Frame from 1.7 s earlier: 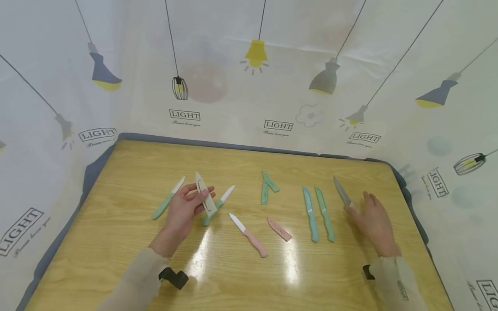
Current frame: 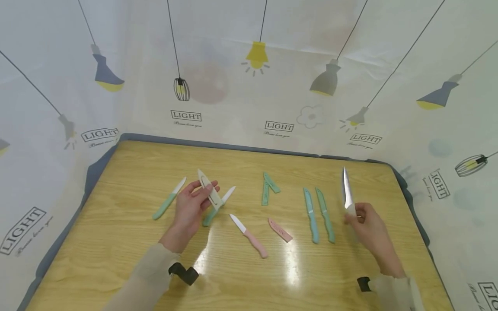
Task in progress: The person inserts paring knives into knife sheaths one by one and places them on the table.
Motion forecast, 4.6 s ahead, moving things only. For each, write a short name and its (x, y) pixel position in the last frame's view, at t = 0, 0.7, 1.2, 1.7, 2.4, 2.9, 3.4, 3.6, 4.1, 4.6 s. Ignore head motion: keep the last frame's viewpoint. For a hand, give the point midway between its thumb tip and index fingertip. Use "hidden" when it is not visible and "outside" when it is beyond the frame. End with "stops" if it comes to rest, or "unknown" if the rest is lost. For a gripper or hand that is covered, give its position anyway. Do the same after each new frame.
cream-handled steel knife: (350, 206) (329, 209) (309, 213) (294, 218) (275, 227) (272, 228) (271, 228) (270, 227) (267, 225) (265, 224)
cream knife sheath: (210, 189) (212, 187) (215, 188) (217, 188) (221, 188) (224, 188) (225, 188) (225, 188) (230, 193) (233, 194)
left hand: (212, 181) (214, 180) (215, 181) (217, 179) (220, 179) (223, 178) (224, 179) (224, 179) (232, 183) (234, 185)
right hand: (344, 206) (324, 212) (306, 216) (291, 222) (275, 229) (272, 230) (271, 230) (271, 230) (268, 228) (266, 221)

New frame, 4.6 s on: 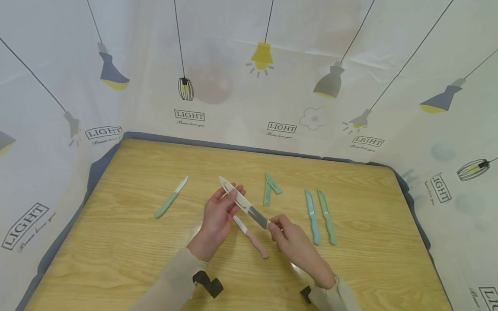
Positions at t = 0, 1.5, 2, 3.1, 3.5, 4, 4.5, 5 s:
cream-handled steel knife: (267, 225) (262, 218) (260, 216) (257, 214) (256, 213) (256, 213) (256, 215) (258, 221)
cream knife sheath: (235, 194) (235, 194) (235, 195) (237, 196) (238, 197) (239, 199) (240, 200) (241, 205)
left hand: (237, 185) (237, 186) (237, 186) (240, 188) (240, 189) (240, 190) (241, 192) (243, 196)
right hand: (268, 221) (262, 216) (261, 214) (257, 210) (257, 210) (255, 211) (255, 212) (258, 219)

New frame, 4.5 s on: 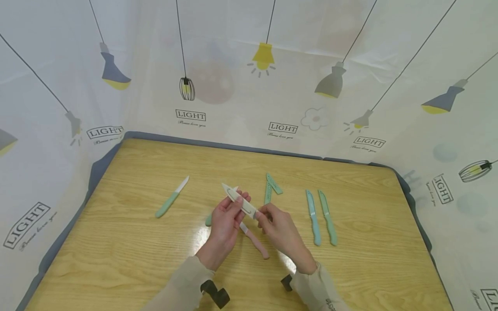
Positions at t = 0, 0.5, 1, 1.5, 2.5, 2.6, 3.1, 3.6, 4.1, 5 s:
cream-handled steel knife: (257, 215) (258, 222) (272, 219) (307, 214) (343, 216) stops
cream knife sheath: (240, 200) (241, 205) (259, 201) (300, 195) (339, 199) stops
left hand: (242, 192) (244, 196) (247, 199) (236, 196) (206, 195) (205, 195) (202, 194) (208, 190) (242, 184) (271, 187)
right hand: (256, 212) (258, 219) (270, 220) (304, 215) (339, 219) (340, 220) (340, 219) (340, 217) (340, 212) (330, 212)

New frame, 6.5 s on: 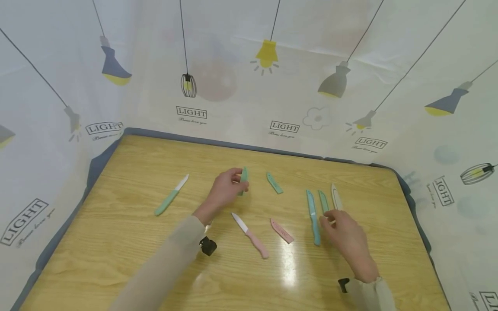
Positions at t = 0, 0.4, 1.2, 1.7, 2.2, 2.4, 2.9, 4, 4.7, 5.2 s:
mint green paring knife: (222, 204) (222, 204) (222, 204) (222, 204) (221, 203) (220, 204) (218, 202) (226, 198) (249, 204) (258, 214)
mint green knife sheath: (244, 181) (225, 184) (197, 195) (187, 195) (186, 197) (185, 197) (184, 197) (189, 200) (206, 199) (217, 197)
left hand: (247, 176) (232, 179) (204, 187) (193, 187) (192, 188) (191, 189) (189, 189) (194, 191) (210, 191) (221, 190)
right hand: (319, 213) (307, 210) (255, 201) (235, 199) (223, 206) (219, 206) (219, 207) (228, 197) (249, 204) (255, 211)

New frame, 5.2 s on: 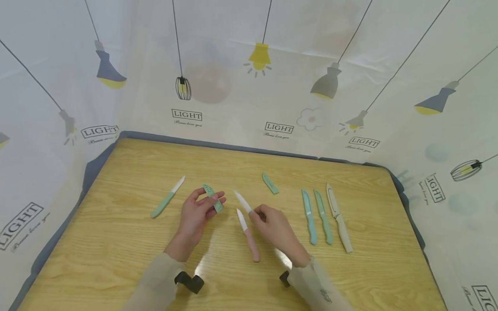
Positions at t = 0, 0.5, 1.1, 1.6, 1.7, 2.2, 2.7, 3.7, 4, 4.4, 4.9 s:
mint green paring knife: (254, 214) (255, 226) (256, 228) (255, 227) (255, 227) (254, 226) (254, 225) (254, 219) (254, 219) (252, 220) (256, 216)
mint green knife sheath: (213, 198) (222, 198) (228, 197) (231, 198) (232, 198) (234, 200) (237, 202) (243, 205) (243, 205) (241, 205) (245, 203)
left hand: (217, 191) (224, 190) (232, 189) (236, 191) (237, 191) (240, 193) (242, 195) stops
right hand: (251, 212) (253, 223) (253, 226) (252, 225) (252, 224) (251, 223) (251, 222) (251, 218) (250, 218) (251, 218) (259, 220)

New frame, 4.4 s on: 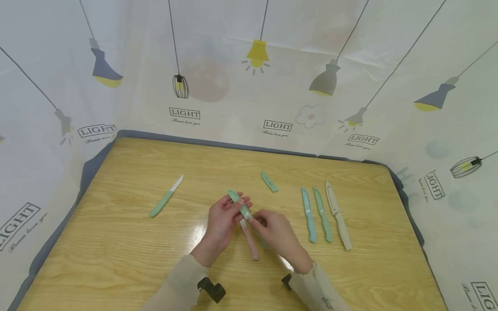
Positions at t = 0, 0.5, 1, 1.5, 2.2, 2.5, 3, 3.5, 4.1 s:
mint green paring knife: (251, 219) (255, 215) (287, 211) (298, 212) stops
mint green knife sheath: (240, 204) (244, 201) (280, 195) (294, 196) stops
left hand: (244, 195) (244, 194) (223, 191) (210, 192) (208, 193) (209, 195) (212, 193) (245, 193) (277, 226)
right hand: (250, 217) (258, 218) (284, 213) (296, 218) (295, 217) (295, 218) (295, 215) (299, 202) (306, 203)

